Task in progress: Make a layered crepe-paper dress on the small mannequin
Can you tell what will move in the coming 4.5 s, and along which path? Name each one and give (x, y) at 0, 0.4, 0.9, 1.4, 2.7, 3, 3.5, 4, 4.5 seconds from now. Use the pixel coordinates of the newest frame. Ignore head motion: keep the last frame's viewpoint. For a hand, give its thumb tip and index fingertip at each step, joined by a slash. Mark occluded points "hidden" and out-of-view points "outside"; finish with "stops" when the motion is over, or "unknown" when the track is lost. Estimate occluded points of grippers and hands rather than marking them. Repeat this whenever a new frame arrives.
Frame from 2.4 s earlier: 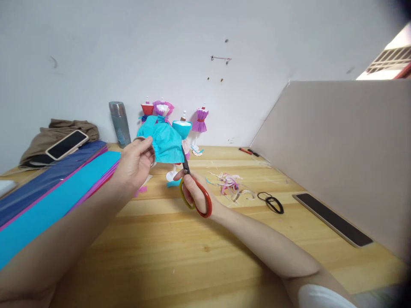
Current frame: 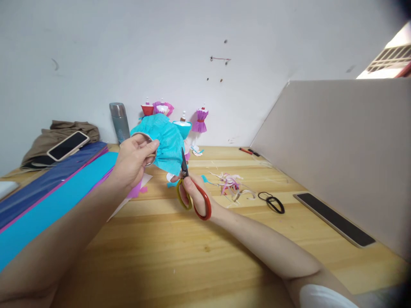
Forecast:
turquoise pleated crepe-paper skirt: (162, 141) (162, 141) (165, 142) (158, 138) (154, 127) (157, 133) (161, 144) (164, 147) (164, 148)
scissors with red and yellow handles: (189, 187) (190, 187) (188, 187) (186, 186) (179, 196) (180, 193) (182, 191) (186, 188) (187, 187)
left hand: (170, 144)/(150, 148) (171, 141)/(148, 148) (173, 146)/(151, 149) (163, 144)/(146, 145) (164, 153)/(159, 154) (164, 153)/(159, 154) (172, 156)/(161, 156) stops
right hand: (184, 176)/(172, 184) (182, 177)/(172, 186) (184, 177)/(175, 194) (183, 175)/(167, 179) (173, 185)/(158, 185) (175, 182)/(160, 183) (177, 181)/(162, 187) (182, 175)/(173, 193) (183, 174)/(176, 194)

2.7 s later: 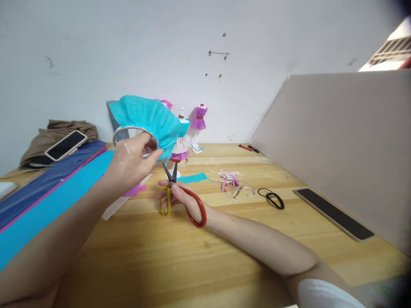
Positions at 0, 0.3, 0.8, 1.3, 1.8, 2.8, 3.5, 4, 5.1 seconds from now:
turquoise pleated crepe-paper skirt: (151, 124) (154, 130) (159, 142) (162, 145) (162, 145) (163, 146) (162, 147) (164, 151) (166, 154)
scissors with red and yellow handles: (178, 193) (179, 191) (181, 189) (185, 185) stops
left hand: (162, 150)/(157, 152) (162, 151)/(157, 152) (170, 154)/(159, 154) (174, 153)/(159, 152) (173, 154)/(159, 154) (172, 151)/(155, 150) (169, 149)/(154, 149) (171, 157)/(158, 151) (172, 160)/(154, 156)
right hand: (172, 183)/(157, 183) (173, 180)/(159, 181) (175, 179)/(161, 185) (181, 173)/(172, 191) (182, 172)/(175, 192) (182, 171)/(179, 195) (179, 174)/(169, 186) (181, 174)/(173, 193) (184, 172)/(178, 195)

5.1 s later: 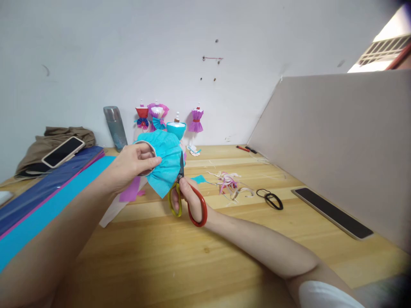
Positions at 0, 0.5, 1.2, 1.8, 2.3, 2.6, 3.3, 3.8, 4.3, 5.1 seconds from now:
turquoise pleated crepe-paper skirt: (162, 158) (162, 159) (162, 158) (163, 162) (163, 164) (163, 163) (162, 163) (160, 163) (161, 166) (161, 168)
left hand: (168, 165)/(150, 161) (169, 164)/(153, 160) (168, 165)/(151, 160) (167, 170)/(152, 165) (168, 172)/(148, 167) (167, 172)/(149, 167) (170, 172)/(148, 166) (162, 172)/(143, 164) (160, 177)/(145, 168) (162, 179)/(147, 171)
right hand: (180, 176)/(175, 200) (181, 176)/(174, 199) (179, 176)/(174, 193) (179, 176)/(172, 196) (181, 174)/(173, 197) (181, 174)/(175, 198) (180, 175)/(176, 195) (177, 180)/(168, 193) (178, 179)/(171, 197) (178, 178)/(177, 198)

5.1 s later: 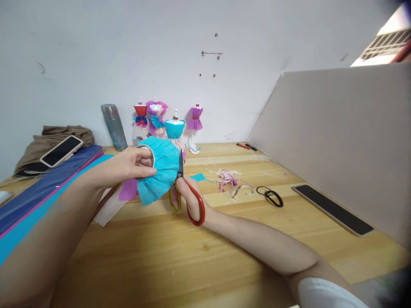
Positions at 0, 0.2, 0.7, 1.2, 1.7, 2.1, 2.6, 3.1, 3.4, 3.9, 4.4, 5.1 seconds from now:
left hand: (161, 178)/(146, 169) (160, 177)/(145, 169) (159, 177)/(145, 169) (158, 176)/(142, 171) (155, 178)/(142, 176) (155, 178)/(142, 176) (155, 177)/(143, 176) (156, 175)/(144, 174) (156, 175)/(144, 174) (153, 175)/(140, 173) (152, 174)/(138, 172) (151, 179)/(139, 179)
right hand: (177, 177)/(176, 196) (177, 177)/(176, 195) (175, 176)/(173, 192) (176, 179)/(172, 197) (175, 181)/(171, 198) (176, 179)/(173, 197) (177, 178)/(171, 195) (177, 177)/(167, 191) (177, 177)/(166, 190) (177, 176)/(165, 188) stops

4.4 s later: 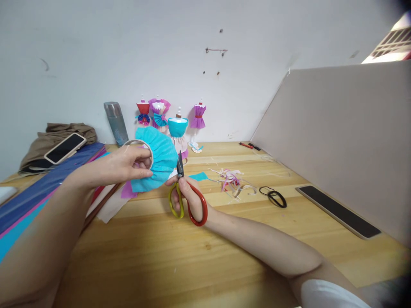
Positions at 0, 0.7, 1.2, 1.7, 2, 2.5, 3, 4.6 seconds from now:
turquoise pleated crepe-paper skirt: (157, 158) (158, 160) (156, 161) (156, 162) (156, 162) (156, 164) (156, 165) (147, 138)
left hand: (154, 172)/(140, 170) (153, 177)/(141, 177) (152, 178)/(141, 178) (149, 180)/(139, 180) (150, 178)/(139, 178) (148, 181)/(138, 181) (147, 181)/(138, 181) (156, 141)/(139, 142)

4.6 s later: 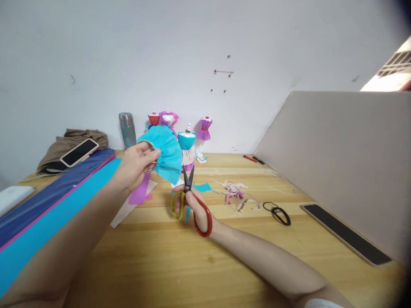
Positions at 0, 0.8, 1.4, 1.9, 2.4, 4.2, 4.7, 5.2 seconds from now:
turquoise pleated crepe-paper skirt: (162, 151) (171, 156) (171, 156) (170, 155) (166, 151) hidden (150, 135) (157, 143)
scissors with red and yellow handles: (190, 201) (197, 193) (197, 193) (197, 192) (195, 194) (191, 203) (192, 199) (191, 198)
left hand: (170, 155)/(154, 154) (178, 167)/(166, 164) (182, 167)/(167, 165) (182, 167)/(168, 166) (172, 153)/(155, 158) unknown
right hand: (187, 191)/(174, 193) (193, 183)/(187, 197) (193, 184)/(186, 197) (191, 182)/(188, 197) (191, 184)/(179, 188) (181, 196)/(177, 194) (190, 192)/(177, 187) (187, 191)/(175, 188)

